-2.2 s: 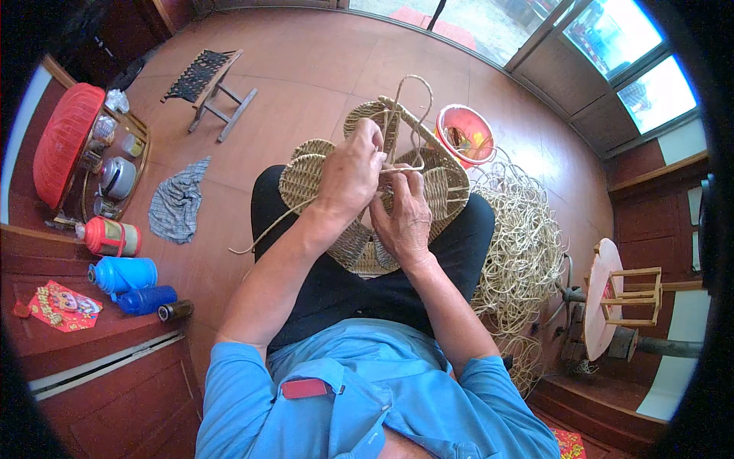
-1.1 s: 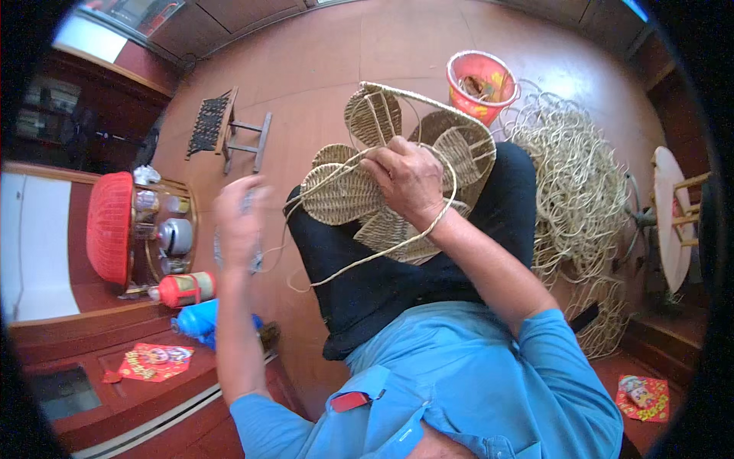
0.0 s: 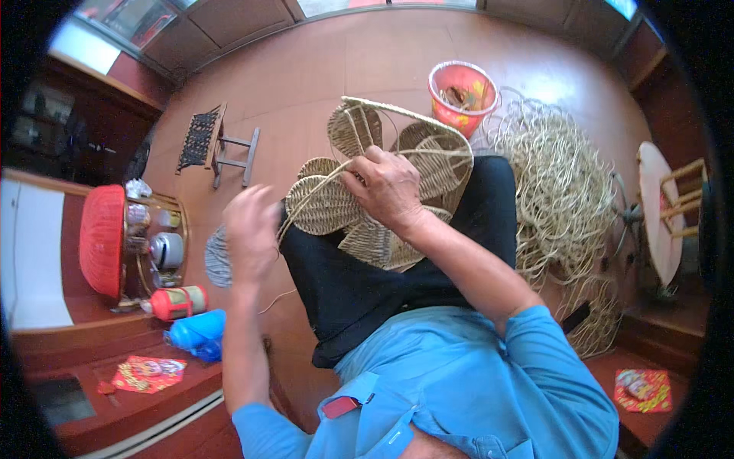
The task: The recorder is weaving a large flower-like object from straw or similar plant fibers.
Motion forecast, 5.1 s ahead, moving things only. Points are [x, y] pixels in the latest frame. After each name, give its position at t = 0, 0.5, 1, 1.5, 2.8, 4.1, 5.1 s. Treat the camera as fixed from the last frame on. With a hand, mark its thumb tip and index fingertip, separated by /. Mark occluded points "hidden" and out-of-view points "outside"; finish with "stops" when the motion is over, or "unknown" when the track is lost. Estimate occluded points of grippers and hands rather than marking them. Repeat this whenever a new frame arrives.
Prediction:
long straw weaving strands: [310, 193] [277, 177] [277, 260] [327, 169] [343, 96] [543, 193] [492, 174]
left hand: [267, 212]/[261, 196] [209, 212]/[213, 206] [222, 293]/[230, 292] [327, 202]/[325, 185] [369, 171]/[369, 163] [401, 157]/[402, 150] [397, 155]/[391, 148]
right hand: [344, 176]/[355, 173] [346, 173]/[341, 145] [340, 175]/[322, 135] [351, 159]/[343, 138] [381, 152]/[378, 101] [674, 267]/[670, 265] [620, 209]/[615, 203]

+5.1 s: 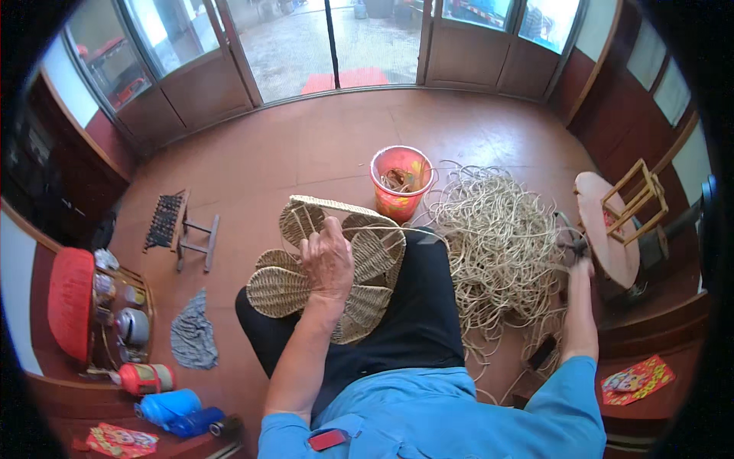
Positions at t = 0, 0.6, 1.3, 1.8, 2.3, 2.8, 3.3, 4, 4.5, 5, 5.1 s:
long straw weaving strands: [442, 239] [381, 217] [253, 303] [294, 312] [251, 302] [303, 290] [330, 349] [335, 245] [343, 244] [314, 245] [308, 244]
left hand: [341, 238]/[335, 233] [331, 233]/[325, 226] [113, 401]/[122, 399] [246, 319]/[236, 305] [177, 356]/[179, 352] [277, 337]/[269, 329] [324, 428]/[323, 428] [328, 235]/[328, 226] [329, 240]/[326, 236] [291, 247]/[295, 240] [283, 244]/[290, 242]
right hand: [571, 236]/[565, 233] [463, 244]/[464, 229] [341, 238]/[344, 235] [346, 236]/[348, 231] [342, 234]/[348, 232] [342, 240]/[343, 234] [339, 241]/[340, 236] [341, 247]/[341, 239] [348, 240]/[350, 226] [350, 247]/[347, 238] [338, 254]/[331, 241]

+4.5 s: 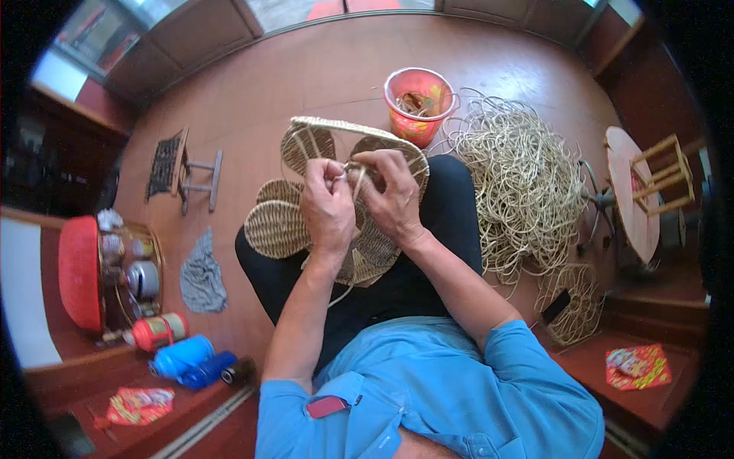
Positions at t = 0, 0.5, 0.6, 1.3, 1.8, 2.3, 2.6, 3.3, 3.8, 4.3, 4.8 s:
long straw weaving strands: [356, 179] [322, 180] [315, 179] [329, 115] [311, 137] [237, 224] [296, 309] [194, 226] [284, 188] [194, 229] [283, 194]
left hand: [339, 174]/[336, 169] [295, 183]/[299, 175] [285, 180]/[294, 177] [304, 145]/[300, 143] [294, 182]/[282, 174] [140, 284]/[133, 279] [190, 255]/[183, 242] [90, 277]/[91, 290] [276, 194]/[272, 180] [96, 280]/[97, 284] [270, 203]/[265, 185]
right hand: [362, 175]/[364, 159] [364, 183]/[361, 172] [350, 190]/[342, 175] [332, 214]/[329, 174] [328, 209]/[324, 179] [297, 199]/[304, 194] [300, 198]/[307, 194] [300, 197]/[309, 198] [298, 197]/[308, 197] [291, 202]/[301, 203] [296, 195]/[306, 193]

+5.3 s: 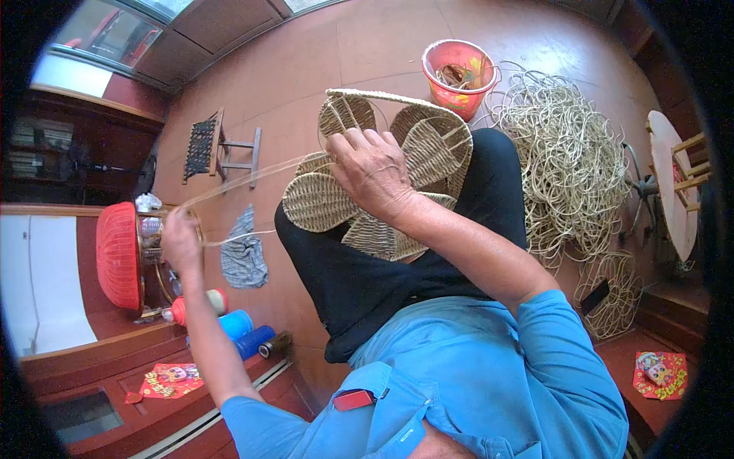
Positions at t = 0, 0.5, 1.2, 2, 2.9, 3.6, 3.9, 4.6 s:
long straw weaving strands: [252, 179] [275, 284] [303, 142] [402, 262] [247, 222] [364, 320] [331, 125] [379, 96]
left hand: [185, 218]/[184, 207] [224, 270]/[233, 270] [334, 175]/[333, 163] [279, 253]/[273, 256] [181, 288]/[178, 287] [262, 242]/[260, 236] [327, 189]/[325, 182] [363, 148]/[358, 145]
right hand: [335, 165]/[336, 149] [335, 161]/[307, 128] [340, 150]/[331, 125] [650, 215]/[646, 220] [334, 169]/[339, 157] [333, 166]/[331, 123] [346, 137]/[337, 125] [411, 48]/[389, 49]

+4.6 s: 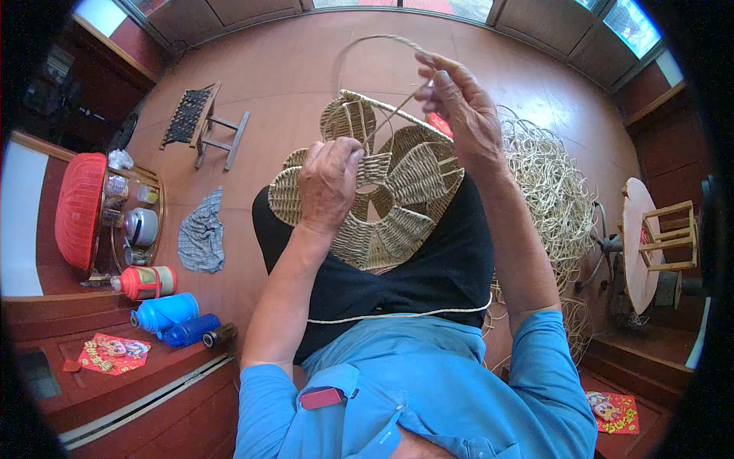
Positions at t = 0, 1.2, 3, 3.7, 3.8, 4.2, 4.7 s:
woven straw flower-shaped frame: [367, 186] [372, 185] [383, 182] [379, 185] [375, 186] stops
long straw weaving strands: [396, 109] [428, 134] [517, 147] [378, 140] [372, 146] [276, 189] [269, 228]
left hand: [362, 154]/[359, 150] [385, 160]/[388, 150] [401, 142]/[396, 128] [370, 142]/[368, 139] [353, 154]/[350, 148] [153, 237]/[160, 238] [149, 370]/[158, 368]
right hand: [440, 75]/[419, 69] [473, 132]/[462, 105] [617, 238]/[620, 234] [468, 175]/[467, 164] [412, 169]/[413, 154] [389, 158]/[394, 152] [394, 147]/[397, 142]

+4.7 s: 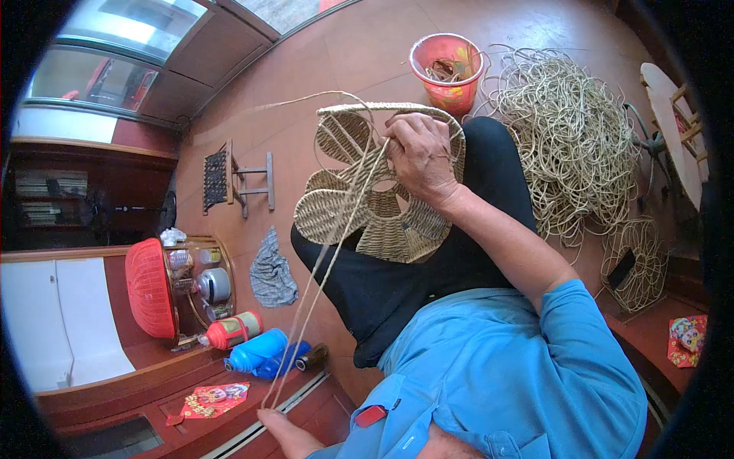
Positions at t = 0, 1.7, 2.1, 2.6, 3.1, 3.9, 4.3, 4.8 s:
long straw weaving strands: [333, 247] [349, 251] [360, 216] [405, 230] [473, 217] [406, 131] [375, 167] [373, 136]
left hand: [253, 406]/[261, 402] [329, 366]/[324, 366] [351, 262]/[342, 248] [396, 292]/[397, 286] [446, 187]/[446, 179] [354, 161]/[349, 157] [320, 164]/[318, 160] [331, 122]/[329, 119]
right hand: [389, 141]/[390, 135] [383, 145]/[395, 136] [389, 140]/[397, 131] [386, 140]/[400, 132] [387, 146]/[392, 140] [392, 155]/[391, 138] [381, 175]/[366, 156] [378, 185]/[363, 153]

